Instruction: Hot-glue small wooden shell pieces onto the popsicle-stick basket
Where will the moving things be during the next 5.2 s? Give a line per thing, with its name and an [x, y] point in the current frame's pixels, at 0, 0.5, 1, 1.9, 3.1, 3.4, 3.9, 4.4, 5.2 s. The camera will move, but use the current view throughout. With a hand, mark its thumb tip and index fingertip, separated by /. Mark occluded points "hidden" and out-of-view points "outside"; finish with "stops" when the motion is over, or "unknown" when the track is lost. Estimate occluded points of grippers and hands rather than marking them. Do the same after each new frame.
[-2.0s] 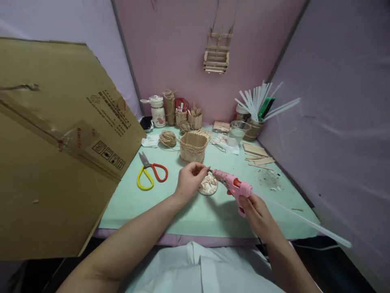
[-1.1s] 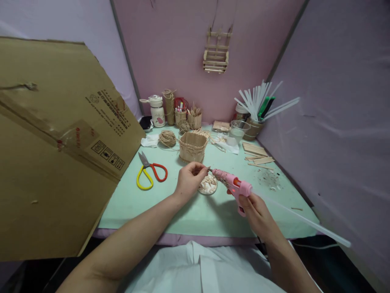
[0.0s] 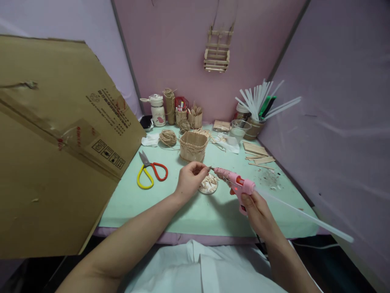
pink hot glue gun: [240, 186] [240, 187] [241, 187] [261, 181] [271, 192] stops
popsicle-stick basket: [193, 146] [193, 146] [193, 146] [193, 146] [193, 146] [195, 146] [195, 149] [190, 153] [190, 154]
small wooden shell piece: [208, 168] [208, 168] [208, 169] [209, 167] [214, 173] [222, 167] [209, 149] [197, 147] [193, 147]
left hand: [209, 168]/[207, 170] [209, 167]/[207, 170] [210, 167]/[208, 170] [209, 165]/[207, 168] [213, 174]/[215, 176] [202, 155]/[200, 148] [199, 135]/[192, 143] [189, 138]/[188, 147] [189, 138]/[187, 148]
right hand: [240, 190]/[229, 193] [240, 190]/[230, 195] [241, 190]/[231, 195] [260, 184]/[264, 183] [215, 175]/[215, 172] [223, 169]/[224, 166] [211, 150]/[210, 149] [200, 147]/[198, 148] [197, 146]/[196, 149]

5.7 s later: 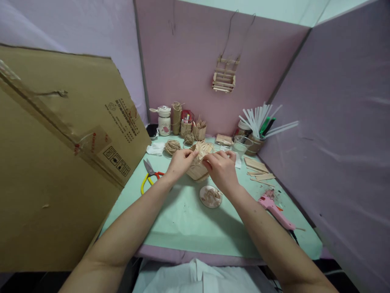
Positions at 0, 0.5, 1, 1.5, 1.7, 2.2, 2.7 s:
left hand: [198, 151]/[193, 160] [199, 152]/[194, 162] [196, 153]/[194, 159] [201, 161]/[198, 165] stops
right hand: [205, 159]/[205, 161] [203, 160]/[203, 163] [208, 166]/[211, 154] [204, 166]/[208, 155] stops

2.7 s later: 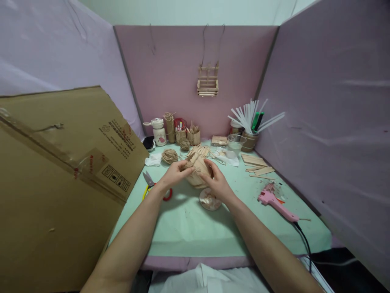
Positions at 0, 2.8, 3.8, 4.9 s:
popsicle-stick basket: [198, 172] [201, 162] [203, 165] [206, 168]
left hand: [195, 168]/[191, 171] [202, 177]/[189, 156] [202, 175]/[190, 154] [202, 184]/[190, 155]
right hand: [200, 172]/[203, 159] [200, 175]/[208, 159] [206, 171]/[210, 158] [215, 176]/[219, 160]

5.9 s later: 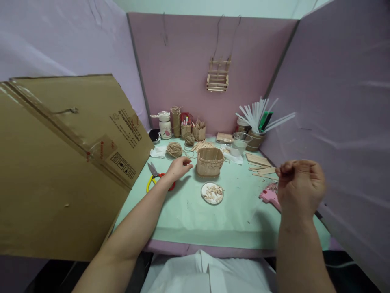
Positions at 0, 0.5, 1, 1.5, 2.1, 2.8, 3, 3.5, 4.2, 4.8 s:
left hand: [192, 165]/[191, 162] [210, 188]/[210, 189] [208, 188]/[206, 190] [208, 188]/[205, 189] [203, 183]/[201, 186] [204, 188]/[205, 189] [204, 189]/[206, 188] [211, 207]/[209, 179] [212, 204]/[212, 183] [208, 201]/[209, 180]
right hand: [295, 158]/[294, 166] [209, 186]/[208, 191] [209, 191]/[205, 191] [210, 190]/[203, 188] [225, 182]/[221, 183] [236, 181]/[239, 188] [233, 183]/[235, 188] [226, 189]/[224, 185] [251, 184]/[256, 190] [231, 187]/[227, 187]

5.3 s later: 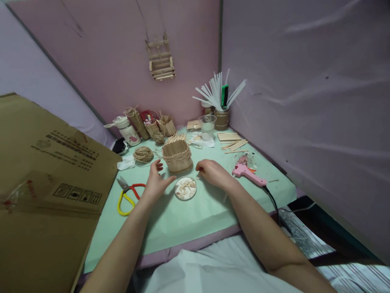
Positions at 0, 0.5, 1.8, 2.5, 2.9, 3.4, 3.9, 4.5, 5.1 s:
left hand: [175, 175]/[161, 160] [182, 167]/[170, 151] [174, 175]/[165, 155] [179, 181]/[180, 177] [177, 183]/[180, 182] [182, 188]/[186, 188] [190, 194]/[190, 195] [184, 181]/[186, 178] [189, 178]/[184, 172]
right hand: [201, 171]/[197, 172] [199, 175]/[196, 179] [200, 174]/[197, 176] [185, 182]/[187, 184] [192, 176]/[193, 178] [195, 175]/[196, 176] [194, 175]/[196, 177] [194, 174]/[196, 175] [190, 175]/[192, 177]

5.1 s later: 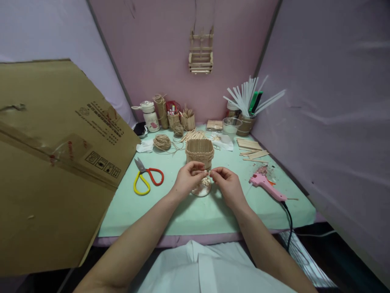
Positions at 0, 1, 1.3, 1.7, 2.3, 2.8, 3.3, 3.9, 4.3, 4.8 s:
small wooden shell piece: [207, 172] [207, 175] [208, 175] [208, 175] [208, 174] [207, 183] [208, 182] [208, 180] [206, 179] [189, 168]
left hand: [210, 174]/[204, 167] [211, 175]/[206, 171] [212, 175]/[207, 172] [213, 176]/[208, 173] [211, 175]/[207, 172] [208, 181]/[205, 179] [210, 181]/[209, 178] [209, 180]/[209, 178] [206, 178]/[207, 178] [190, 166]/[189, 165]
right hand: [211, 171]/[211, 173] [210, 173]/[211, 176] [210, 173]/[211, 176] [210, 173]/[211, 176] [226, 180]/[224, 184] [212, 183]/[210, 186] [210, 182]/[210, 188] [215, 181]/[211, 178] [230, 175]/[227, 171] [256, 182]/[262, 176]

